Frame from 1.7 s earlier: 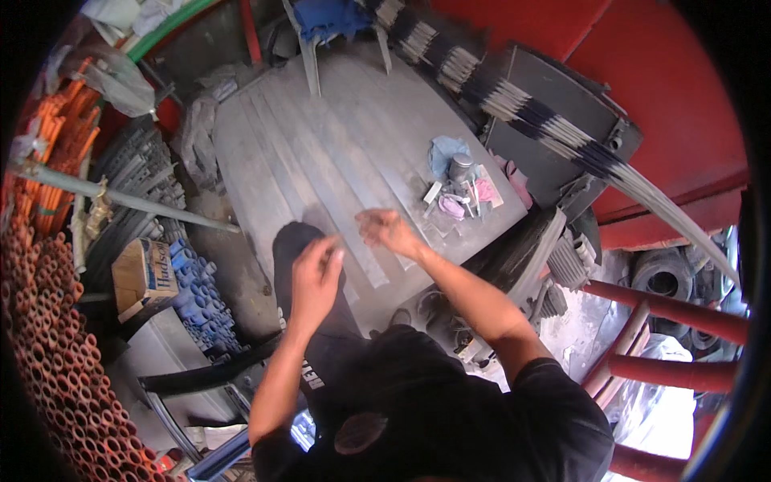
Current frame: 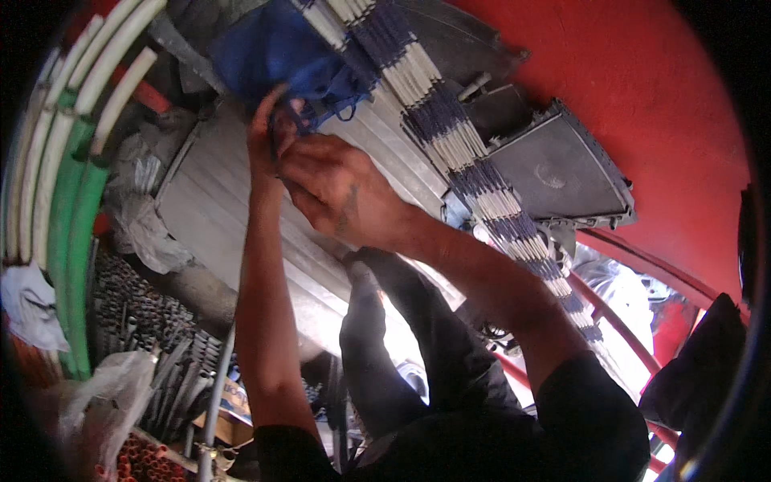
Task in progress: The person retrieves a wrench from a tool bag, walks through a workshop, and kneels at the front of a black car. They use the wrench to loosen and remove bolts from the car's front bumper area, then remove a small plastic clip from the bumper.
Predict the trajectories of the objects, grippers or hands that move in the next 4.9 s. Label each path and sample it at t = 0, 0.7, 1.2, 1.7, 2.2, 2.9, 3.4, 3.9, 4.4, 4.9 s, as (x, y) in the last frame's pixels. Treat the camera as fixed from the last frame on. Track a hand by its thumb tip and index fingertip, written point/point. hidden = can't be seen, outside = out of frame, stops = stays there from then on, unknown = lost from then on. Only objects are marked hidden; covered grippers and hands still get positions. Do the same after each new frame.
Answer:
blue fabric tool bag: (287, 63) (305, 64) (300, 55) (302, 57) (297, 59) (294, 58) (289, 60) (293, 63) stops
short metal pipe: hidden hidden hidden (313, 28) (304, 46) (299, 38) (301, 41) (302, 39) (298, 38) (301, 45)
left hand: (300, 118)/(285, 97) (271, 67)/(276, 43) (278, 47)/(286, 21) (304, 42)/(310, 11) (292, 49)/(307, 31) (292, 46)/(299, 26) stops
right hand: (305, 182)/(283, 161) (333, 11)/(327, 5) (331, 33)/(331, 18) (316, 17)/(310, 20) (343, 35)/(334, 23) (326, 23)/(322, 10) (321, 22)/(322, 16) (343, 42)/(348, 27) (316, 29)/(317, 20) (344, 44)/(334, 31)

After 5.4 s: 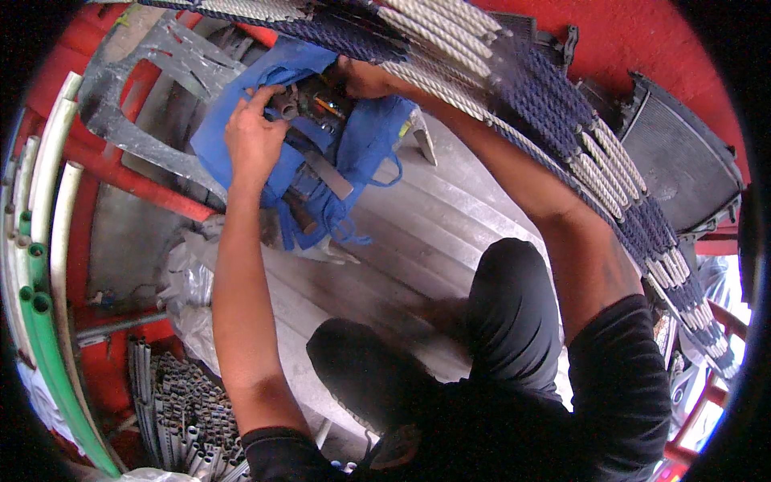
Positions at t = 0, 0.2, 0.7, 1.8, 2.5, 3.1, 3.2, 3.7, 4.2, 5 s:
blue fabric tool bag: (304, 142) (299, 140) (304, 149) (292, 158) (293, 159) (294, 149) (297, 142) (298, 141) (300, 145) (300, 138)
short metal pipe: (288, 108) (278, 98) (229, 107) (262, 87) (288, 94) (300, 100) (308, 103) hidden hidden (292, 82)
left hand: (279, 120)/(278, 87) (271, 117)/(271, 84) (254, 96)/(242, 84) (263, 136)/(242, 93) (257, 137)/(261, 95) (232, 146)/(226, 105) (241, 144)/(232, 101) (264, 143)/(270, 94) (294, 105)/(304, 80) (290, 90)/(293, 65)
right hand: (342, 96)/(331, 80) (358, 107)/(346, 91) (337, 108)/(330, 91) (318, 109)/(310, 97) (318, 109)/(310, 100) (299, 98)/(292, 96) (312, 95)/(303, 95) (385, 100)/(370, 91) (401, 104)/(388, 87) (347, 94)/(335, 83)

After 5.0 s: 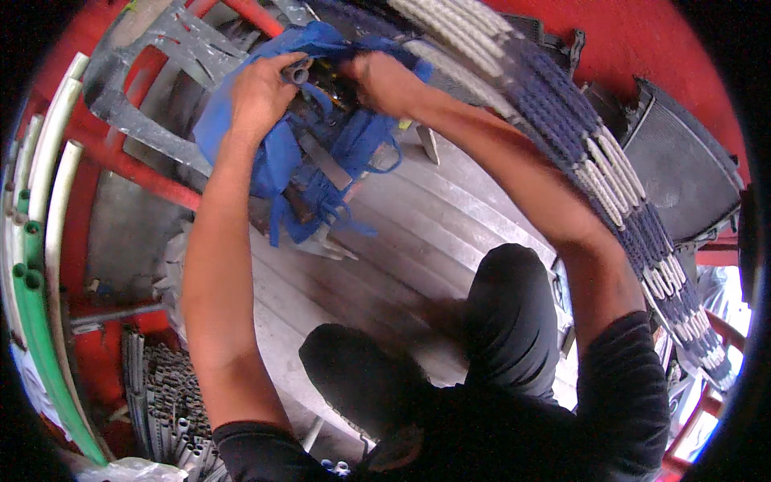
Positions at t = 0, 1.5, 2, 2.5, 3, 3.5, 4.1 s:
short metal pipe: (299, 74) (283, 77) (286, 79) (292, 79) (295, 82) (301, 86) (305, 89)
right hand: (353, 88)/(342, 76) (378, 105)/(376, 98) (366, 82)/(349, 71) (349, 69)/(355, 70) (352, 85)/(356, 83) (404, 112)/(400, 108) (424, 161)/(414, 155)

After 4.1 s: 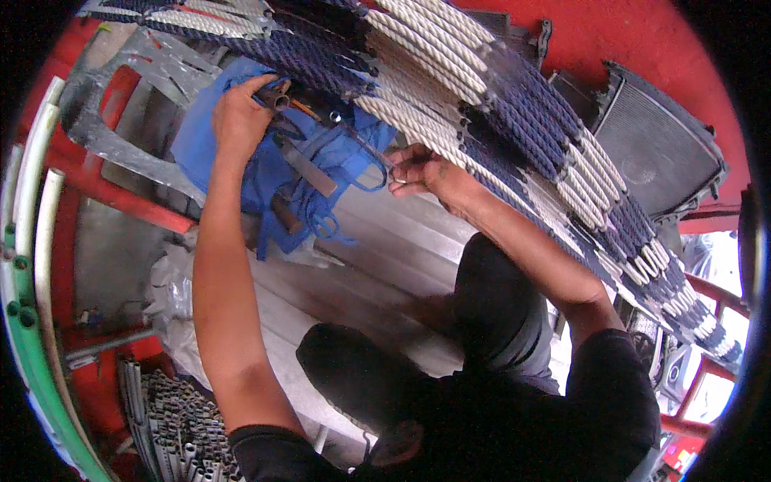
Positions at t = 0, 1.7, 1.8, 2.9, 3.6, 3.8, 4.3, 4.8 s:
blue fabric tool bag: (283, 154) (255, 154) (262, 152) (262, 152) hidden hidden hidden hidden
silver wrench: (364, 143) (461, 386) (476, 399) outside outside outside (606, 478) (629, 461)
left hand: (266, 107)/(271, 78) (337, 370)/(343, 330) (371, 416)/(375, 379) outside (613, 470)/(611, 467) (610, 444)/(608, 440) (636, 428)/(634, 427) (646, 402)/(643, 401)
right hand: (403, 163)/(393, 159) (449, 415)/(435, 394) (471, 451)/(461, 432) outside outside outside (570, 480)/(568, 478) (627, 464)/(625, 463)

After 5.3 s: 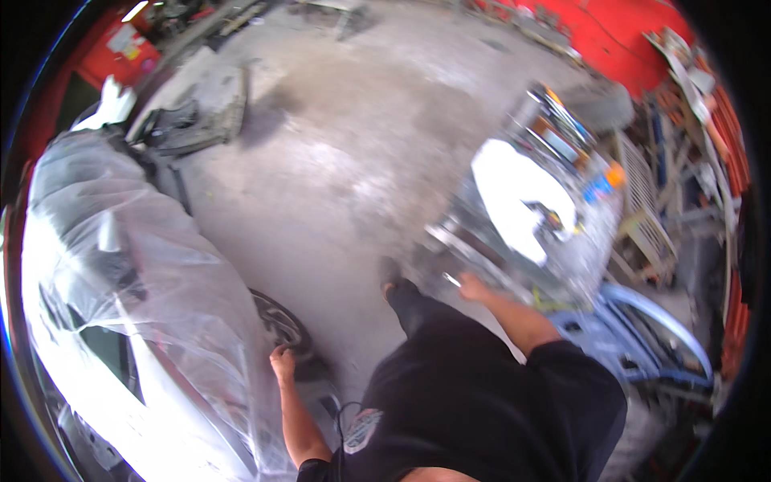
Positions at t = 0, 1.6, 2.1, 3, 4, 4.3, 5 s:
silver wrench: (452, 280) (312, 19) (314, 27) (236, 24) (194, 32) (195, 34) (201, 23)
left hand: (291, 352)/(292, 346) (250, 29)/(249, 30) outside (177, 23)/(175, 26) (175, 61)/(176, 63) (171, 61)/(172, 62) (177, 45)/(177, 47)
right hand: (458, 289)/(457, 284) (316, 19)/(317, 21) (312, 28)/(314, 29) (236, 24)/(237, 25) (194, 31)/(195, 32) (195, 33)/(196, 34) (200, 22)/(202, 23)

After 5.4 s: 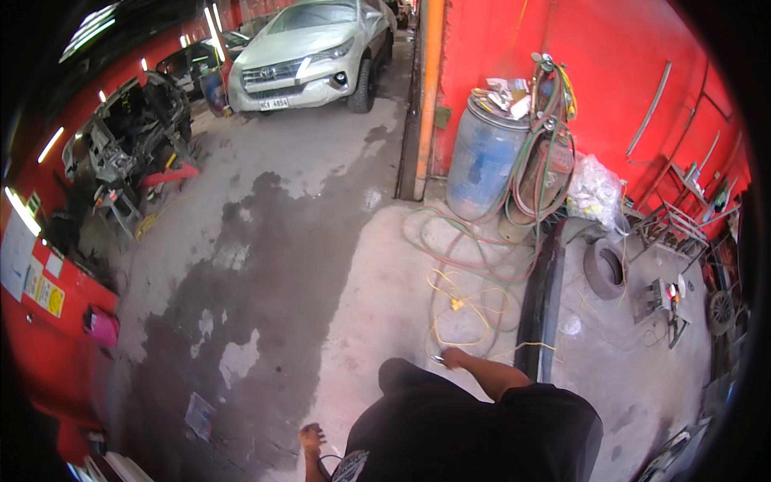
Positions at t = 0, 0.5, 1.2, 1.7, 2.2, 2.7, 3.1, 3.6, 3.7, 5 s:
silver wrench: (438, 359) (345, 262) (304, 228) (224, 140) (248, 147) (237, 131) (222, 111) (229, 99) (231, 95) (259, 69)
left hand: (317, 424)/(318, 426) (279, 362)/(280, 360) (188, 210)/(190, 212) (197, 212)/(198, 217) (189, 164)/(190, 166) (197, 143)/(198, 145) (198, 138)/(197, 140) (205, 113)/(206, 114) (210, 109)/(211, 111) (249, 67)/(250, 68)
right hand: (440, 364)/(444, 364) (344, 264)/(349, 265) (301, 227)/(302, 228) (224, 140)/(225, 142) (246, 147)/(248, 149) (238, 131)/(239, 132) (222, 111)/(223, 112) (228, 98)/(228, 100) (230, 94)/(231, 96) (259, 69)/(259, 70)

